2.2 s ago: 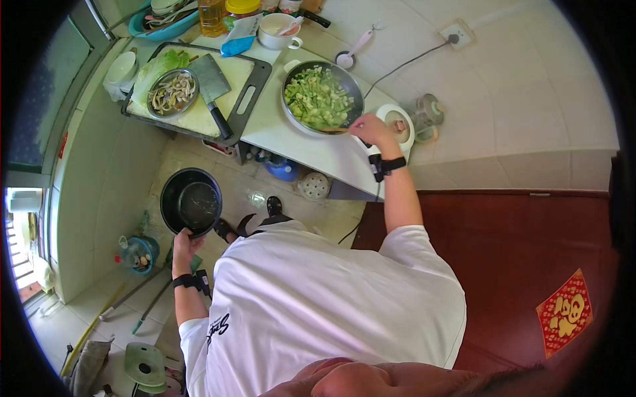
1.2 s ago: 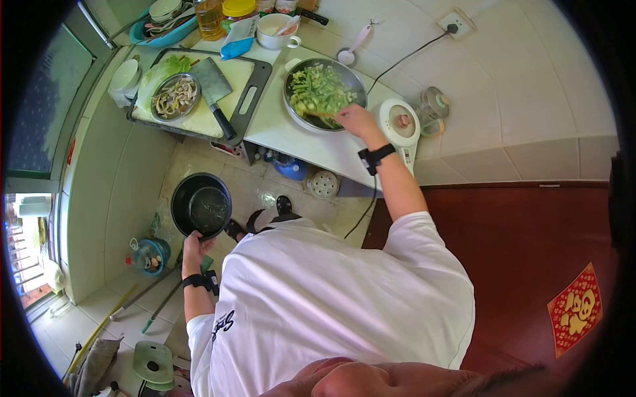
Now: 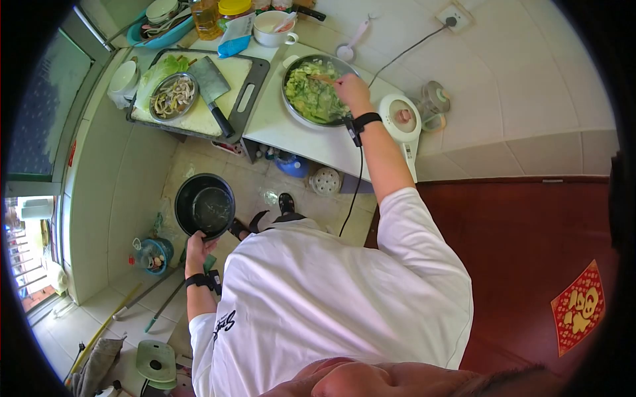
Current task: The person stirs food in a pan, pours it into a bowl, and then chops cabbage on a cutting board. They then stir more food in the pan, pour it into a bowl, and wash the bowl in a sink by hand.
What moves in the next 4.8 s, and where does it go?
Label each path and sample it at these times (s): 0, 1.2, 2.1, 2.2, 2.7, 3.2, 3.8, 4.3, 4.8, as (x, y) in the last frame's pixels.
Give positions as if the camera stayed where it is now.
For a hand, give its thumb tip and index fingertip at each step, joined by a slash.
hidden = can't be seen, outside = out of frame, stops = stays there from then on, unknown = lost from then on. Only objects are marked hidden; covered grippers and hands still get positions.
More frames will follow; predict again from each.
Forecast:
black inner pot bowl: (205, 206) (205, 208) (204, 206) (202, 207) (207, 209) (210, 206) (213, 205) (234, 203) (247, 211)
wooden spatula: (327, 80) (344, 100) (344, 97) (350, 114) (336, 78) (347, 102) (337, 87) (357, 108) (361, 111)
left hand: (202, 235)/(209, 232) (202, 236)/(209, 233) (202, 235)/(208, 232) (201, 234)/(208, 232) (205, 236)/(212, 233) (205, 233)/(211, 230) (208, 232)/(214, 231) (233, 230)/(238, 227) (241, 239)/(246, 240)
right hand: (335, 87)/(338, 89) (356, 103)/(362, 105) (356, 102)/(360, 103) (364, 116)/(368, 116) (344, 79)/(347, 81) (359, 103)/(363, 103) (349, 91)/(349, 88) (375, 129)/(369, 117) (377, 129)/(371, 117)

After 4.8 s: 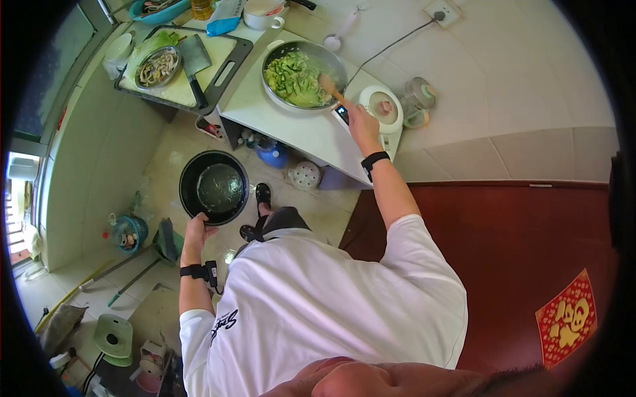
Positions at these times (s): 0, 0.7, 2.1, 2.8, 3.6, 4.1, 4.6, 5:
black inner pot bowl: (214, 188) (257, 195) (284, 183) (256, 187) (244, 193) (259, 159) (259, 139) (283, 107)
white electric frying pan: (304, 76) (304, 76) (304, 76) (304, 76) (304, 76) (303, 75) (311, 72) (349, 57)
wooden spatula: (337, 94) (397, 135) (362, 151) (417, 45) (346, 110) (336, 109) (346, 104) (379, 101)
chopped green vegetables: (297, 79) (303, 81) (303, 81) (303, 81) (303, 81) (304, 79) (310, 75) (347, 59)
left hand: (204, 216)/(209, 217) (243, 221)/(248, 222) (270, 209)/(274, 210) (251, 217)/(256, 216) (244, 224)/(250, 220) (253, 191)/(259, 189) (250, 169)/(256, 170) (270, 129)/(274, 135)
right hand: (352, 114)/(347, 101) (386, 154)/(387, 163) (358, 176)/(359, 174) (418, 72)/(416, 71) (345, 132)/(349, 132) (333, 140)/(333, 135) (333, 138)/(335, 135) (359, 134)/(361, 129)

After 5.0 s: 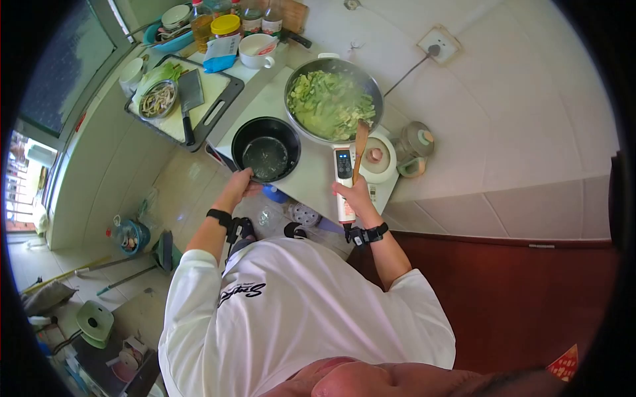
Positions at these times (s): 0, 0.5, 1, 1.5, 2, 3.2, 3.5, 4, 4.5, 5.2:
black inner pot bowl: (266, 150) (299, 132) stops
white electric frying pan: (334, 100) (332, 103) (290, 90) (274, 89) (268, 91) (267, 95) (276, 98) (282, 100) (283, 99) (283, 94)
wooden spatula: (359, 150) (361, 159) (308, 141) (280, 148) (266, 163) (331, 117) (332, 125) (335, 133) (335, 128) (323, 98)
chopped green vegetables: (329, 103) (329, 107) (290, 93) (275, 92) (273, 97) (277, 107) (287, 110) (291, 115) stops
left hand: (252, 170)/(257, 176) (283, 159)/(284, 158) (300, 160)/(302, 157) (279, 165)/(275, 157) (278, 179)/(270, 158) (241, 171)/(234, 151) (243, 168)/(239, 148) (240, 162)/(239, 143) (237, 157)/(238, 139) (233, 153)/(236, 135)
right hand: (334, 185)/(338, 180) (333, 197)/(337, 191) (279, 188)/(281, 175) (257, 190)/(265, 169) (253, 206)/(256, 185) (352, 139)/(347, 130) (360, 147)/(352, 138) (365, 154)/(356, 145) (363, 149)/(353, 140) (346, 123)/(340, 111)

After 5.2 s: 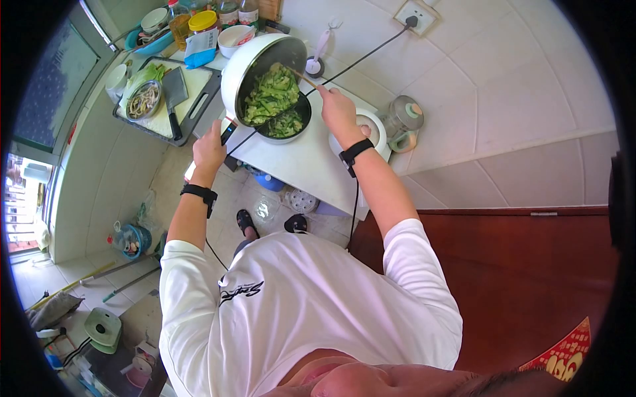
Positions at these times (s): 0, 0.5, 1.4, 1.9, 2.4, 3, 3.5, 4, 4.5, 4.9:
white electric frying pan: (264, 80) (268, 85) (268, 82) (274, 84) (276, 82) (277, 80) (281, 80) (279, 79) (281, 82) (283, 84)
wooden spatula: (303, 78) (307, 101) (302, 93) (311, 95) (306, 109) (302, 99) (301, 99) (291, 112) (306, 109) (305, 126)
chopped green vegetables: (272, 98) (274, 105) (273, 106) (275, 109) (272, 110) (276, 112) (282, 124) stops
right hand: (328, 101)/(321, 90) (329, 115)/(321, 107) (329, 116)/(317, 101) (335, 114)/(322, 102) (333, 123)/(319, 110) (325, 120)/(314, 105) (322, 121)/(310, 106) (316, 133)/(305, 118) (322, 131)/(315, 117) (328, 141)/(315, 128)

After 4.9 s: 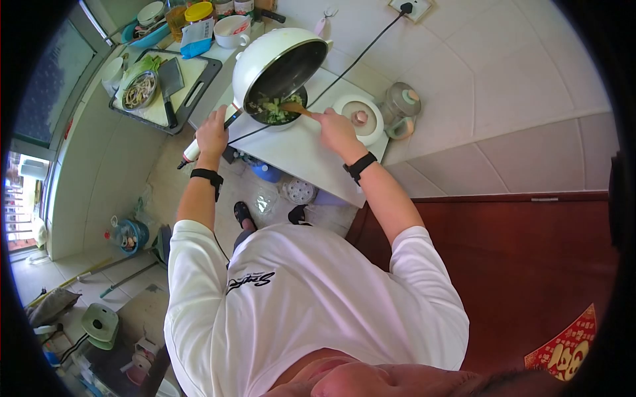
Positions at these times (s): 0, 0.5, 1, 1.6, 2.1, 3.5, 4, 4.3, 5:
white electric frying pan: (279, 70) (278, 72) (276, 69) (277, 67) (269, 62) (264, 63) (272, 67) (267, 65) (269, 62)
wooden spatula: (301, 110) (291, 102) (295, 104) (285, 108) (287, 54) (259, 53) (264, 55) (251, 67) (270, 90)
left hand: (221, 126)/(224, 108) (221, 126)/(223, 108) (223, 123)/(224, 105) (219, 121)/(222, 102) (222, 128)/(220, 106) (235, 140)/(232, 121) (236, 144)/(232, 124) (230, 142)/(226, 119) (224, 128)/(222, 107)
right hand: (325, 126)/(311, 113) (318, 120)/(302, 107) (321, 117)/(304, 106) (317, 123)/(301, 113) (293, 92)/(292, 69) (286, 81)/(275, 64) (286, 85)/(274, 64) (292, 87)/(272, 73) (305, 110)/(286, 98)

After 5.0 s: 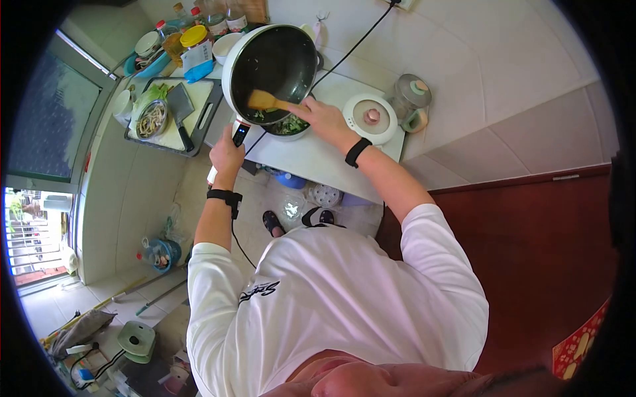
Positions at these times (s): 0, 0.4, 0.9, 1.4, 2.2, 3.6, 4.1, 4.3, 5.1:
black inner pot bowl: (285, 114) (285, 114) (285, 114) (285, 114) (285, 114) (285, 110) (303, 133) (323, 152) (343, 166)
white electric frying pan: (270, 75) (284, 75) (276, 74) (288, 75) (291, 77) (221, 69) (231, 66) (259, 75) (275, 97)
wooden spatula: (275, 103) (294, 105) (304, 100) (302, 113) (307, 112) (326, 110) (357, 131) (380, 149) (404, 185)
chopped green vegetables: (287, 124) (287, 124) (287, 124) (287, 124) (287, 124) (292, 116) (306, 138) (324, 156) (343, 168)
left hand: (238, 145)/(233, 126) (241, 138)/(238, 119) (235, 137)/(232, 118) (231, 129)/(232, 113) (234, 129)/(236, 113) (231, 156)/(225, 144) (232, 150)/(229, 139) (251, 153)/(249, 144) (284, 158)/(274, 147)
right hand: (313, 118)/(292, 109) (327, 124)/(307, 112) (334, 123)/(319, 108) (327, 132)/(311, 117) (333, 129)/(316, 117) (305, 131)/(305, 135) (328, 151)/(329, 154) (350, 167)/(351, 170) (382, 197)/(381, 197)

